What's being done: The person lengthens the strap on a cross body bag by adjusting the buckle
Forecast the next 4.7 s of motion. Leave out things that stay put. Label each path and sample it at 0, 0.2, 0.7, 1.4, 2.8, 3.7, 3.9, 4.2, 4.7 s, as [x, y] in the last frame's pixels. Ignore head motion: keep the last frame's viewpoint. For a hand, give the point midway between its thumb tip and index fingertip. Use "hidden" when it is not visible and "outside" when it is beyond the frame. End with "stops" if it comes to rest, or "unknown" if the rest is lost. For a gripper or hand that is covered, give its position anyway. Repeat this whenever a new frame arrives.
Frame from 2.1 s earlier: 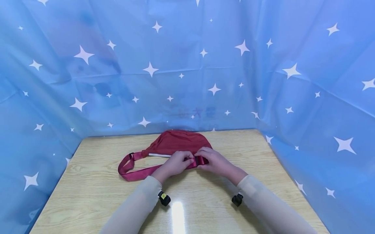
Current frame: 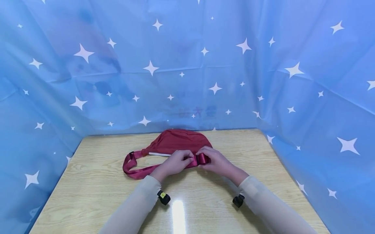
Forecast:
right hand: [202, 161] [201, 162] [201, 161] [202, 162] [202, 156] [201, 158] [202, 154] [202, 153] [200, 156]

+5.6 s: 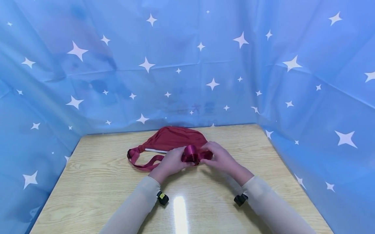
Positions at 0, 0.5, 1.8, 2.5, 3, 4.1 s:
red crossbody bag with strap: [175, 143] [176, 143] [184, 144] stops

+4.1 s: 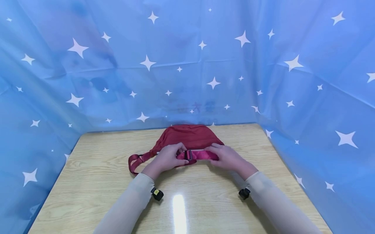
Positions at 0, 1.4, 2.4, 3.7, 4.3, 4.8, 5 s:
right hand: [210, 157] [196, 157] [196, 159] [195, 159] [197, 158] [195, 159] [194, 160]

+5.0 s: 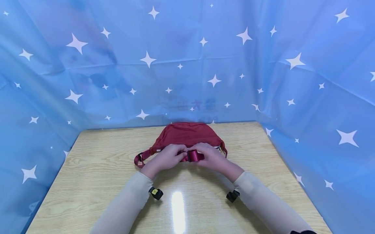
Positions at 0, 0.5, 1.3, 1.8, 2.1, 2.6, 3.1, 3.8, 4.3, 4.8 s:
right hand: [194, 157] [196, 156] [197, 156] [198, 155] [197, 157] [195, 157] [197, 155] [197, 154] [193, 149] [198, 145]

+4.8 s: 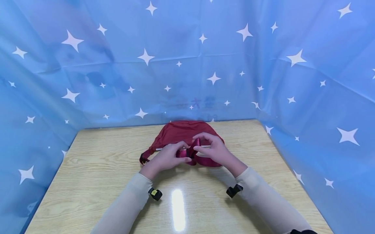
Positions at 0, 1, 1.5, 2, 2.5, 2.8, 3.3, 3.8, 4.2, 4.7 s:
left hand: [195, 155] [193, 156] [190, 156] [189, 156] [189, 156] [189, 155] [187, 157] stops
right hand: [198, 144] [194, 149] [201, 140] [197, 142] [191, 152] [193, 147] [198, 145] [215, 147] [215, 158] [219, 158]

